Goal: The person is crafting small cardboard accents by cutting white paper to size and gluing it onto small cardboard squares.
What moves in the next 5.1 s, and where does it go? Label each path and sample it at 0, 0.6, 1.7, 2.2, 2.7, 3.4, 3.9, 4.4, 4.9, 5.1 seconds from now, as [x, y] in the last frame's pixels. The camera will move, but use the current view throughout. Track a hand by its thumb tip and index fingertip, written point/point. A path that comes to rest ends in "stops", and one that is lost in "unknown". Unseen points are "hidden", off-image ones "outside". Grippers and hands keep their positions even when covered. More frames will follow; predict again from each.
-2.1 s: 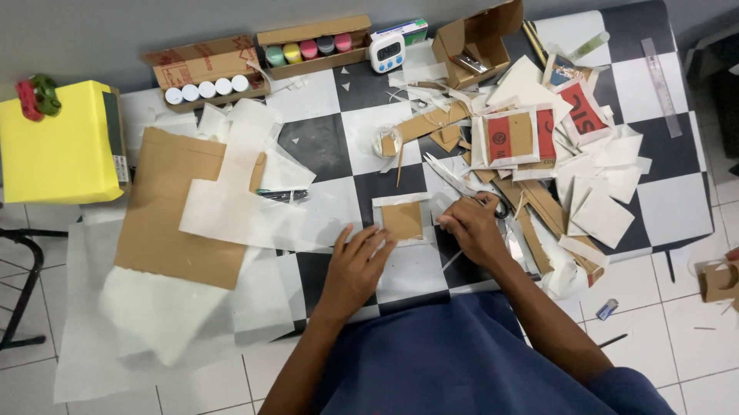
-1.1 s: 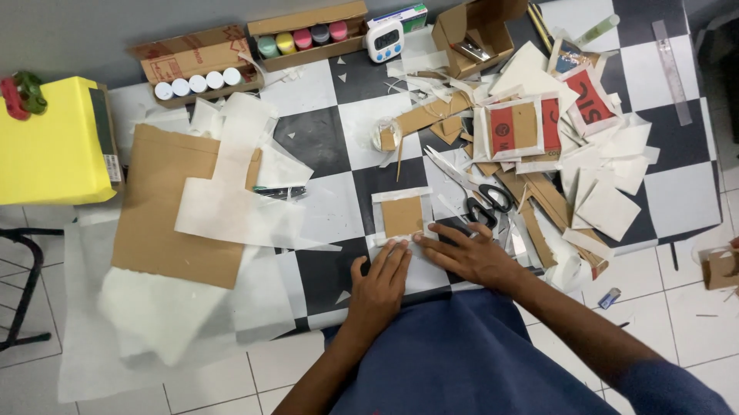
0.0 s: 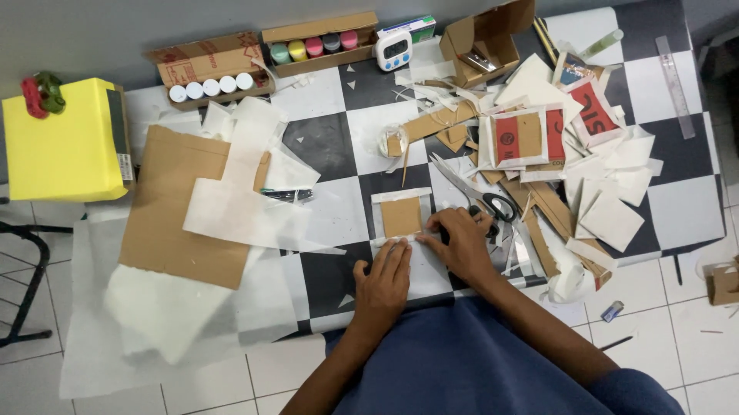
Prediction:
small cardboard square with white paper border: [401, 217] [397, 215] [398, 209] [397, 212] [398, 210] [398, 211] [399, 220] [397, 219] [392, 237] [396, 225]
left hand: [407, 265]/[411, 247] [400, 262]/[405, 247] [401, 259]/[407, 243] [399, 258]/[405, 244] [397, 258]/[406, 245] [389, 231]/[378, 211] [395, 212]/[392, 196] [372, 207]/[374, 218] [396, 226]/[387, 225] [396, 219]/[383, 226]
right hand: [417, 237]/[429, 227] [423, 234]/[428, 225] [419, 232]/[427, 223] [418, 234]/[426, 223] [416, 232]/[426, 222] [416, 233]/[423, 222] [420, 233]/[435, 209] [419, 229]/[428, 235] [420, 224]/[429, 233] [420, 202]/[418, 207]

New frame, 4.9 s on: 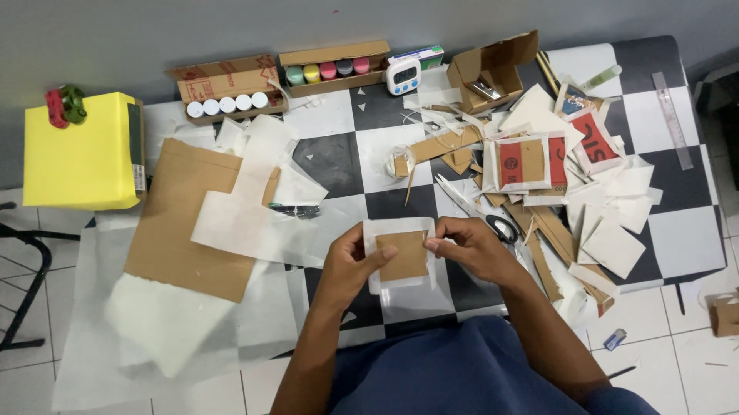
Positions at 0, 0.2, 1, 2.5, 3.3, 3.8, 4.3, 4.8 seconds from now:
small cardboard square with white paper border: [401, 255] [404, 243] [403, 249] [403, 224] [411, 231] [411, 233] [400, 232] [389, 238]
small cardboard glue spreader: [401, 165] [401, 165] [401, 165] [407, 176] [397, 213] [398, 215] [411, 206] [400, 180]
left hand: [406, 245]/[397, 243] [405, 237]/[392, 244] [395, 237]/[389, 228] [398, 216]/[396, 209] [405, 224]/[400, 213] [401, 229]/[401, 219] [393, 223]/[389, 215] [380, 234]/[372, 217]
right hand: [428, 244]/[436, 252] [428, 222]/[426, 226] [416, 205]/[411, 194] [421, 169]/[420, 158] [411, 214]/[404, 212] [408, 215]/[402, 215] [437, 201]/[428, 203] [405, 160]/[389, 154]

